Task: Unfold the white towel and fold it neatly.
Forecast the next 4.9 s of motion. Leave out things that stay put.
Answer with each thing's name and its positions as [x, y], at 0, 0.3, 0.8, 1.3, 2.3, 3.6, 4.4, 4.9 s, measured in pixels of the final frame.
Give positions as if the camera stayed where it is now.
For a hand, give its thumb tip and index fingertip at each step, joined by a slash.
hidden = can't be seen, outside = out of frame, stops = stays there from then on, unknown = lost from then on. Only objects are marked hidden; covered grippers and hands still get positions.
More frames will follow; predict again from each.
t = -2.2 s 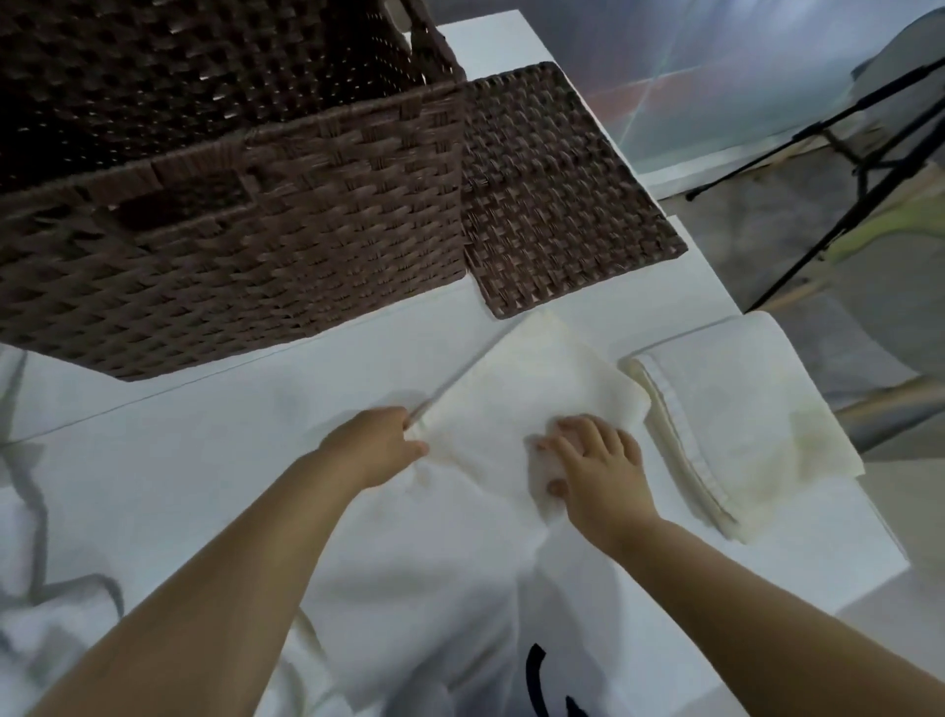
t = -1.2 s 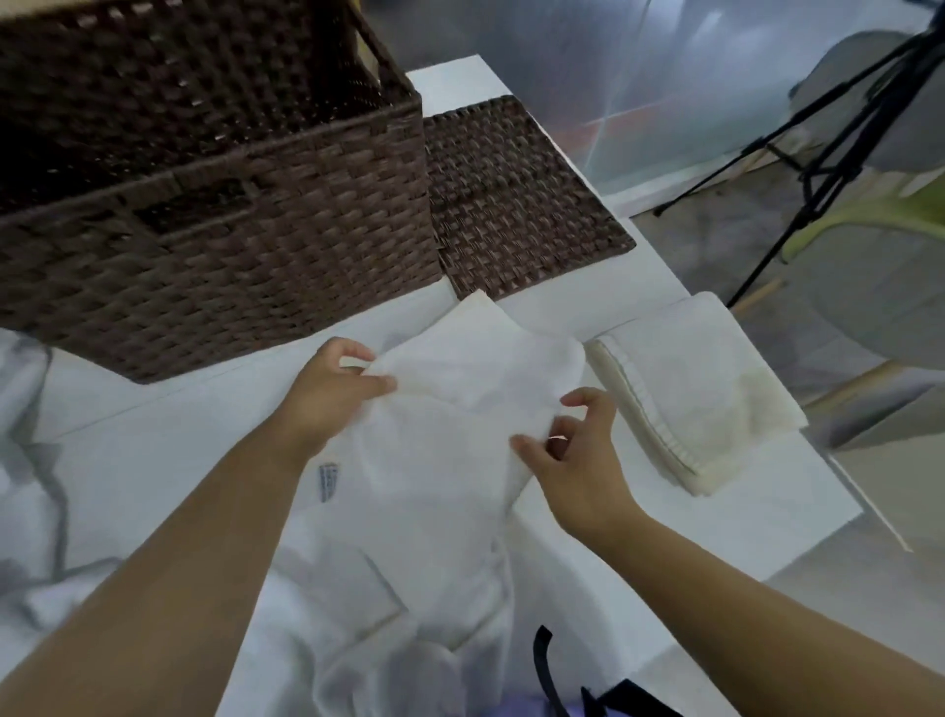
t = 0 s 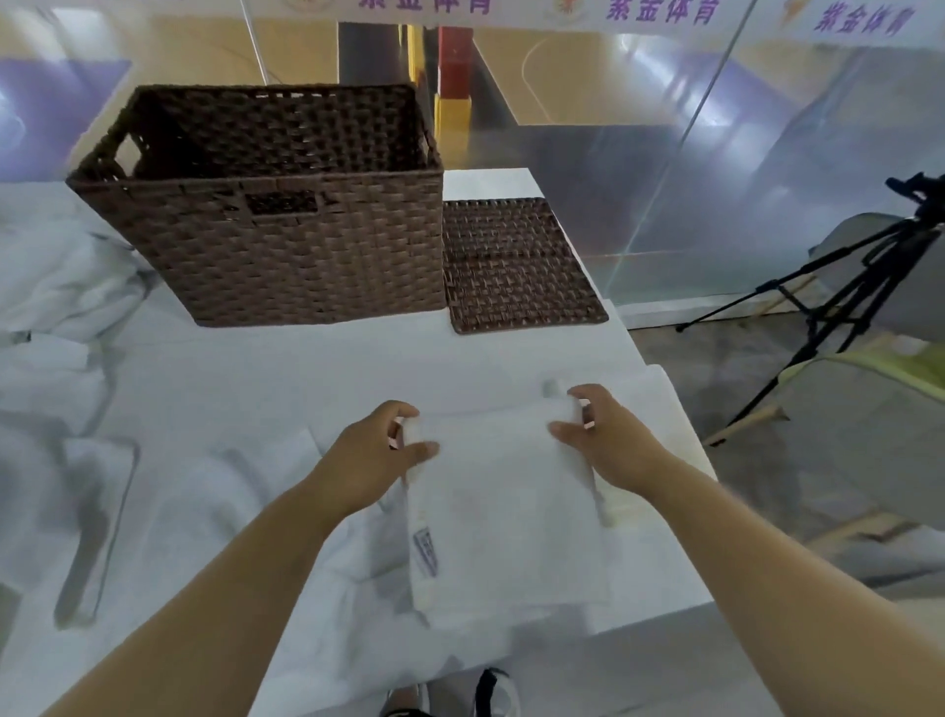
cream-white towel with label: [505, 510] [490, 503] [494, 459] [509, 451] stops
small white towel: [251, 495] [251, 495] [251, 495] [251, 495] [96, 551] [103, 499] [45, 585] outside
left hand: [438, 445]/[423, 420] [420, 503]/[415, 483] [396, 525]/[400, 490] [358, 569]/[355, 521] [146, 576]/[146, 570] [176, 570]/[138, 555] [55, 548]/[48, 543] outside
right hand: [551, 425]/[563, 394] [529, 493]/[527, 465] [530, 496]/[508, 462] [476, 508]/[473, 507] [278, 559]/[279, 557] [377, 477]/[369, 491] [375, 461]/[365, 475] [366, 309]/[350, 336]

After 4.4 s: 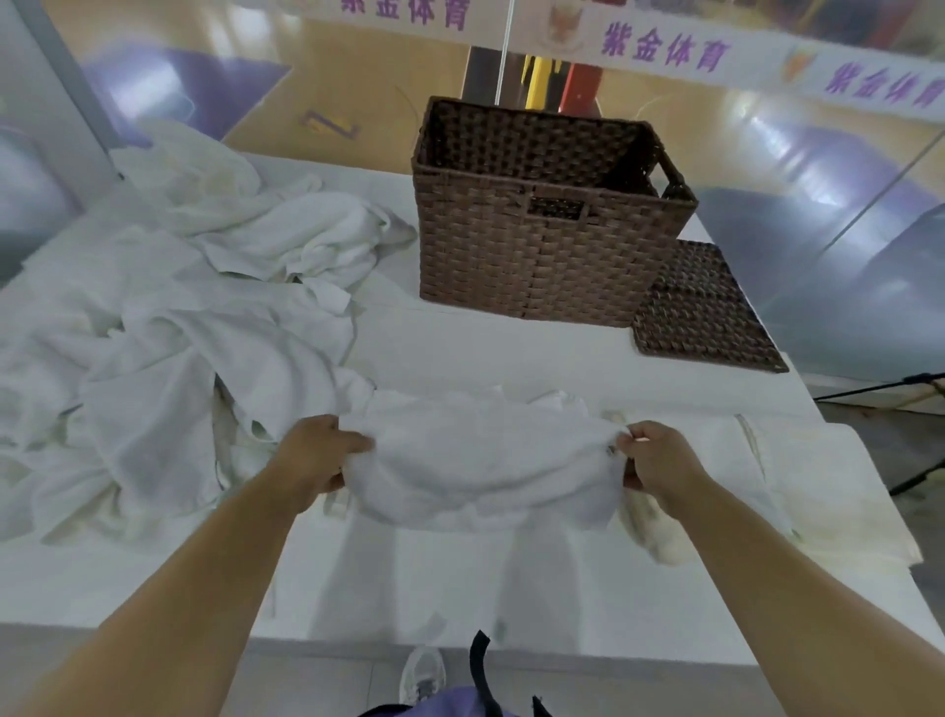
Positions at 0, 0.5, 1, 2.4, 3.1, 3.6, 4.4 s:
small white towel: [484, 458] [522, 392] [540, 503] [498, 620] [486, 477] [494, 447] [496, 445]
left hand: [372, 444]/[363, 439] [334, 252]/[315, 286] [299, 308]/[279, 301] [331, 473]/[336, 479] [424, 422]/[420, 415] [424, 453]/[443, 410] [398, 574]/[413, 558]
right hand: [618, 441]/[614, 450] [756, 302]/[742, 321] [898, 317]/[898, 306] [677, 522]/[695, 529] [558, 450]/[561, 429] [545, 473]/[562, 426] [530, 584]/[550, 549]

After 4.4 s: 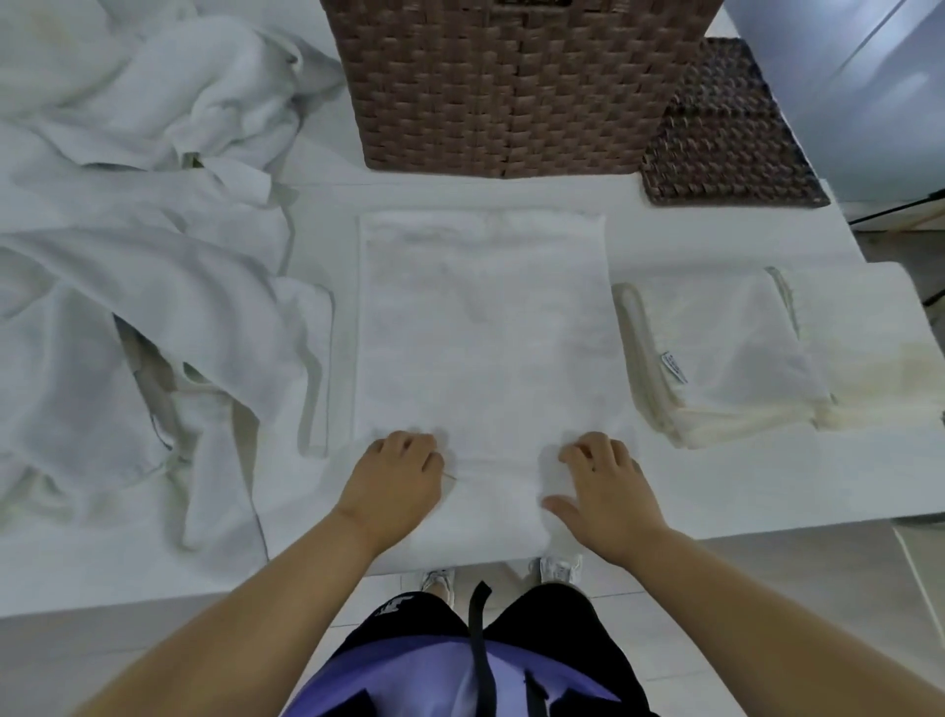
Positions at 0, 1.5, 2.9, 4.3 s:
small white towel: [487, 347] [517, 302] [498, 327] [520, 172]
left hand: [398, 501]/[410, 484] [409, 295]/[429, 288] [430, 426]/[419, 437] [378, 21]/[384, 42]
right hand: [542, 493]/[559, 451] [656, 298]/[641, 292] [562, 492]/[585, 450] [712, 127]/[721, 106]

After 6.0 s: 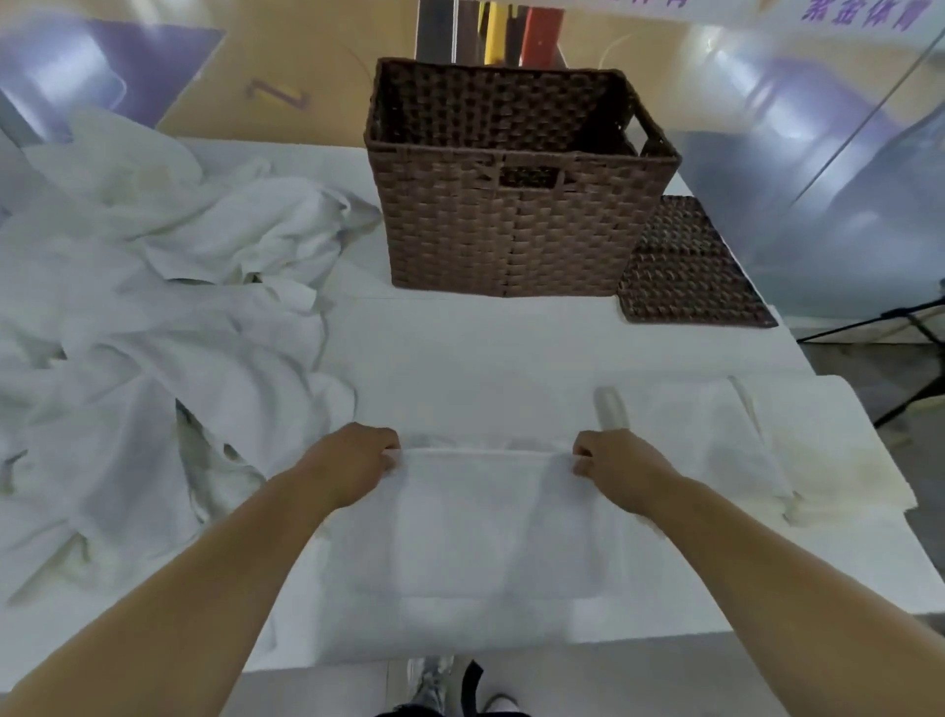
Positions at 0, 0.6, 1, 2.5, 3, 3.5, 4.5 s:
small white towel: [484, 517] [477, 502] [475, 511] [508, 475] [534, 487] [517, 501] [702, 438]
left hand: [389, 458]/[394, 462] [410, 420]/[405, 415] [419, 474]/[449, 453] [472, 462]/[475, 413] [479, 415]/[478, 401] [476, 488]/[454, 488] [668, 418]/[646, 415]
right hand: [578, 460]/[580, 467] [557, 427]/[569, 424] [539, 574]/[545, 523] [562, 506]/[573, 447] [592, 445]/[602, 431] [557, 519]/[583, 510] [758, 428]/[760, 396]

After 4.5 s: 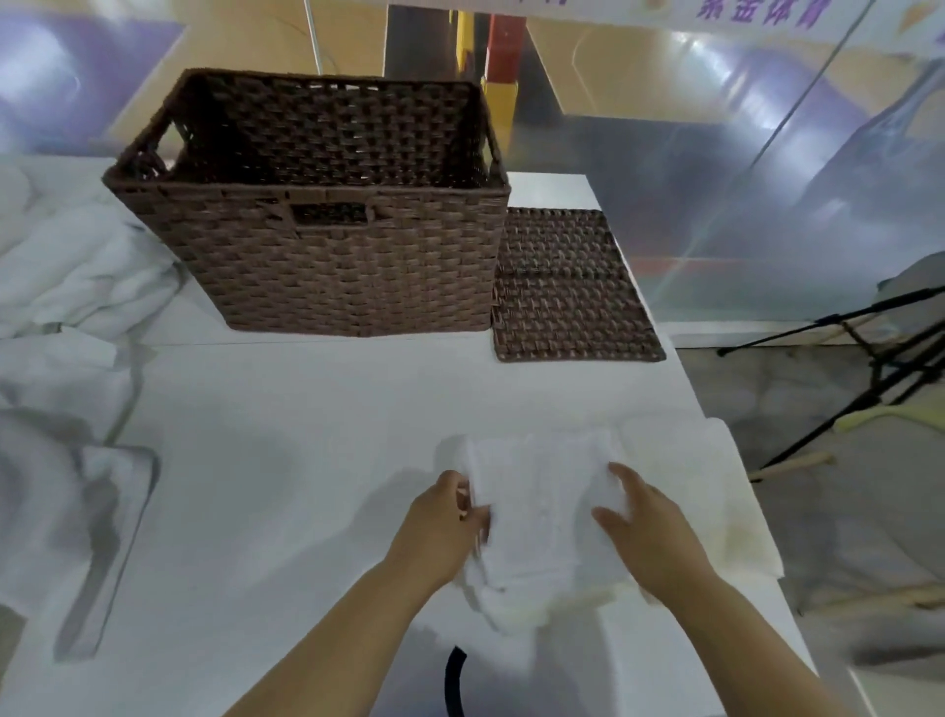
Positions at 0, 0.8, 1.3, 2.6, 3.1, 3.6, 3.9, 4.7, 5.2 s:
large white towel: [44, 510] [44, 510] [44, 510] [249, 447] [260, 452] [182, 504] [189, 518] [194, 521] [161, 495]
left hand: [490, 498]/[472, 491] [126, 578]/[127, 572] outside [73, 484]/[71, 468] [170, 472]/[168, 440] [67, 513]/[41, 512] [43, 524]/outside outside outside
right hand: [596, 505]/[607, 462] [301, 524]/[315, 480] outside/[74, 497] [292, 487]/[323, 485] [273, 408]/[287, 409] [209, 536]/[209, 528] [204, 507]/[278, 503] [301, 428]/[315, 440] [334, 348]/[337, 354]

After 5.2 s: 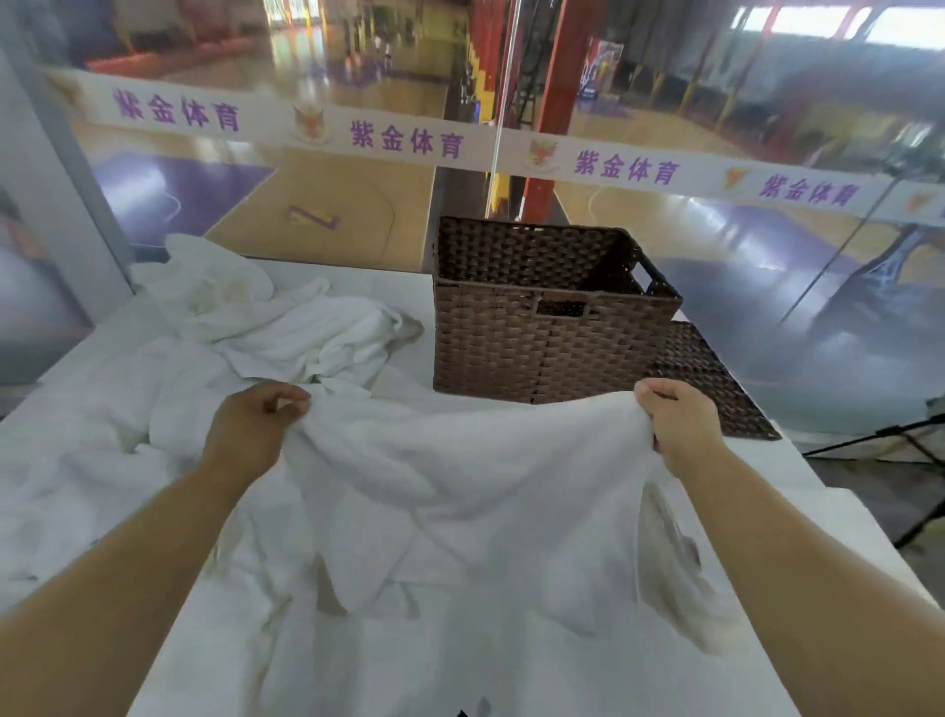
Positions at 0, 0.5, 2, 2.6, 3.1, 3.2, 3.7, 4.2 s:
large white towel: [472, 488] [507, 464] [484, 666] [474, 584] [484, 541] [487, 540] [486, 543] [485, 530]
left hand: [305, 399]/[311, 398] [291, 417]/[281, 359] [317, 515]/[317, 514] [404, 551]/[401, 507] [414, 519]/[419, 482] [428, 553]/[431, 519] [414, 656]/[425, 640] [412, 616]/[432, 580]
right hand: [639, 381]/[634, 386] [733, 420]/[734, 368] [670, 532]/[669, 536] [574, 569]/[576, 539] [568, 548]/[581, 512] [574, 563]/[579, 540] [543, 650]/[553, 600] [576, 590]/[569, 591]

